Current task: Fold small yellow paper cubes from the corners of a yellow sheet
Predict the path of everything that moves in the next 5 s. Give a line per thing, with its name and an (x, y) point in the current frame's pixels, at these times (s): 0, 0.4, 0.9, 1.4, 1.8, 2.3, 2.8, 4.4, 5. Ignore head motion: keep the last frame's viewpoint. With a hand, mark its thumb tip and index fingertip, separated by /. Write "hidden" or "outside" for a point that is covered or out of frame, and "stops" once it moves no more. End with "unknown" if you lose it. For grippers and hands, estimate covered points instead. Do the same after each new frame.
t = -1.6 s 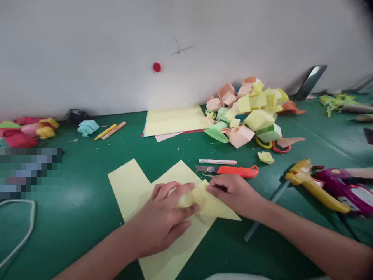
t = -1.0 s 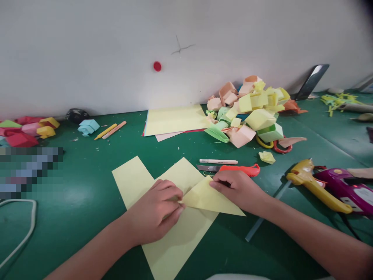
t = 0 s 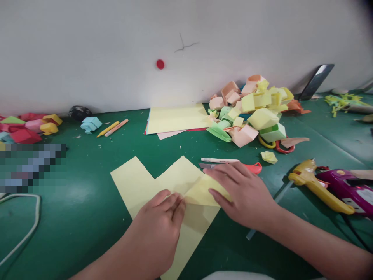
small yellow folded paper square: (204, 191) (204, 191) (210, 194) (208, 197) (202, 206) (200, 204) (197, 198) (189, 193) (186, 183)
left hand: (176, 228)/(187, 202) (175, 221)/(186, 204) (178, 212)/(187, 202) (183, 205)/(187, 194) (173, 199)/(179, 202) (179, 207)/(191, 195) (175, 191)/(181, 189) (169, 203)/(181, 200) (163, 179)/(180, 168)
right hand: (212, 189)/(205, 172) (211, 213)/(201, 206) (250, 207)/(262, 219) (223, 193)/(216, 187) (226, 222)/(213, 219) (225, 212)/(211, 211) (211, 186)/(204, 169) (207, 199)/(195, 195) (210, 170)/(193, 169)

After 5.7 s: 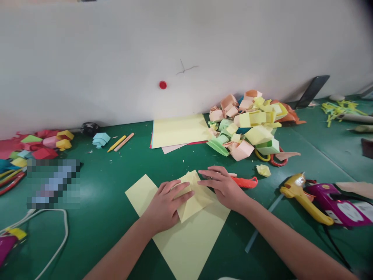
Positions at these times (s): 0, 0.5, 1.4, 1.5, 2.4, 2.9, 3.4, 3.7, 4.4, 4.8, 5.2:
left hand: (176, 205)/(193, 194) (179, 212)/(194, 196) (187, 212)/(190, 211) (187, 213)/(190, 211) (182, 206)/(191, 205) (177, 202)/(192, 206) (184, 207)/(189, 200) (180, 197)/(182, 194) (185, 205)/(191, 197) (185, 204)/(191, 197) (185, 202)/(190, 193)
right hand: (216, 183)/(198, 184) (215, 195)/(204, 196) (209, 206)/(208, 208) (208, 208)/(207, 208) (206, 209)/(198, 203) (213, 200)/(199, 200) (207, 198)/(201, 195) (206, 195)/(199, 182) (205, 192)/(198, 188) (208, 189)/(198, 188) (201, 206)/(189, 200)

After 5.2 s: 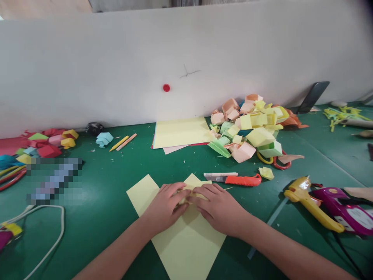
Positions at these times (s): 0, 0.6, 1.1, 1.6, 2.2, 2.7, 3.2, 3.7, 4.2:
left hand: (185, 202)/(190, 193) (185, 199)/(188, 185) (185, 202)/(192, 199) (184, 201)/(191, 199) (184, 202)/(190, 198) (184, 202)/(190, 201) (181, 205)/(183, 211) stops
right hand: (201, 207)/(189, 201) (201, 204)/(189, 192) (201, 204)/(190, 192) (201, 205)/(190, 191) (201, 205)/(190, 192) (201, 205)/(190, 192) (201, 209)/(188, 193) (200, 214)/(187, 197) (213, 200)/(208, 200)

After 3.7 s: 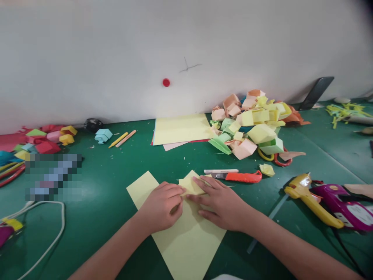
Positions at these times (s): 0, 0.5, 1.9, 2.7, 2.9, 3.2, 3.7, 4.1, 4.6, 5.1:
small yellow folded paper square: (191, 186) (197, 186) (195, 198) (198, 203) (196, 205) (193, 207) (196, 195) (195, 193) (197, 193) (198, 192)
left hand: (182, 202)/(182, 206) (181, 202)/(182, 207) (179, 205)/(187, 199) (183, 209)/(195, 210) (181, 210)/(193, 216) (179, 206)/(185, 214) (184, 205)/(190, 206) (182, 195)/(179, 200) (187, 206)/(195, 203) (188, 207)/(198, 200)
right hand: (200, 210)/(187, 194) (213, 196)/(207, 196) (217, 213)/(195, 208) (217, 204)/(200, 195) (223, 202)/(199, 197) (222, 203)/(197, 197) (216, 202)/(203, 201) (210, 195)/(211, 200) (206, 188)/(202, 189) (207, 186)/(202, 184)

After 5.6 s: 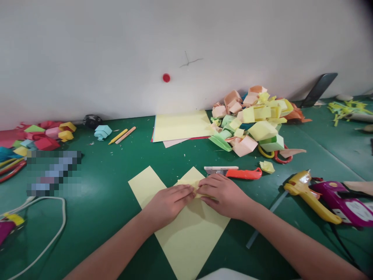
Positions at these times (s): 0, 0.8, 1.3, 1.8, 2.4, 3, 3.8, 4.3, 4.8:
left hand: (187, 202)/(196, 195) (186, 202)/(197, 196) (185, 202)/(198, 195) (187, 208)/(197, 197) (187, 205)/(197, 196) (184, 203)/(195, 199) (170, 195)/(180, 202) (163, 192)/(171, 200) (177, 190)/(177, 172)
right hand: (203, 198)/(197, 196) (203, 198)/(198, 196) (203, 197)/(197, 196) (204, 201)/(197, 199) (205, 200)/(197, 198) (209, 200)/(201, 201) (222, 197)/(225, 206) (219, 195)/(218, 203) (211, 190)/(203, 176)

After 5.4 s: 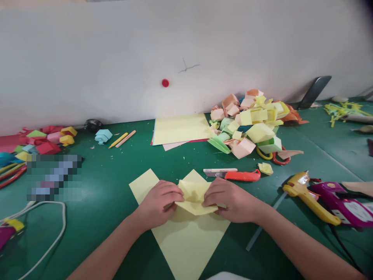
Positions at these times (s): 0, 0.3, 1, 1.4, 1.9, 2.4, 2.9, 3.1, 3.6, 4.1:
small yellow folded paper square: (195, 197) (196, 206) (192, 196) (192, 190) stops
left hand: (175, 200)/(185, 203) (180, 228)/(192, 209) (186, 206)/(185, 183) (190, 215)/(198, 207) (191, 222)/(199, 210) (189, 217)/(198, 212) stops
right hand: (214, 206)/(203, 209) (219, 219)/(206, 220) (204, 203)/(204, 206) (203, 199)/(198, 196) (203, 197)/(200, 197) (203, 197)/(198, 195) (203, 197)/(198, 195) (204, 196)/(198, 195) (204, 194)/(198, 195) (206, 201)/(193, 194)

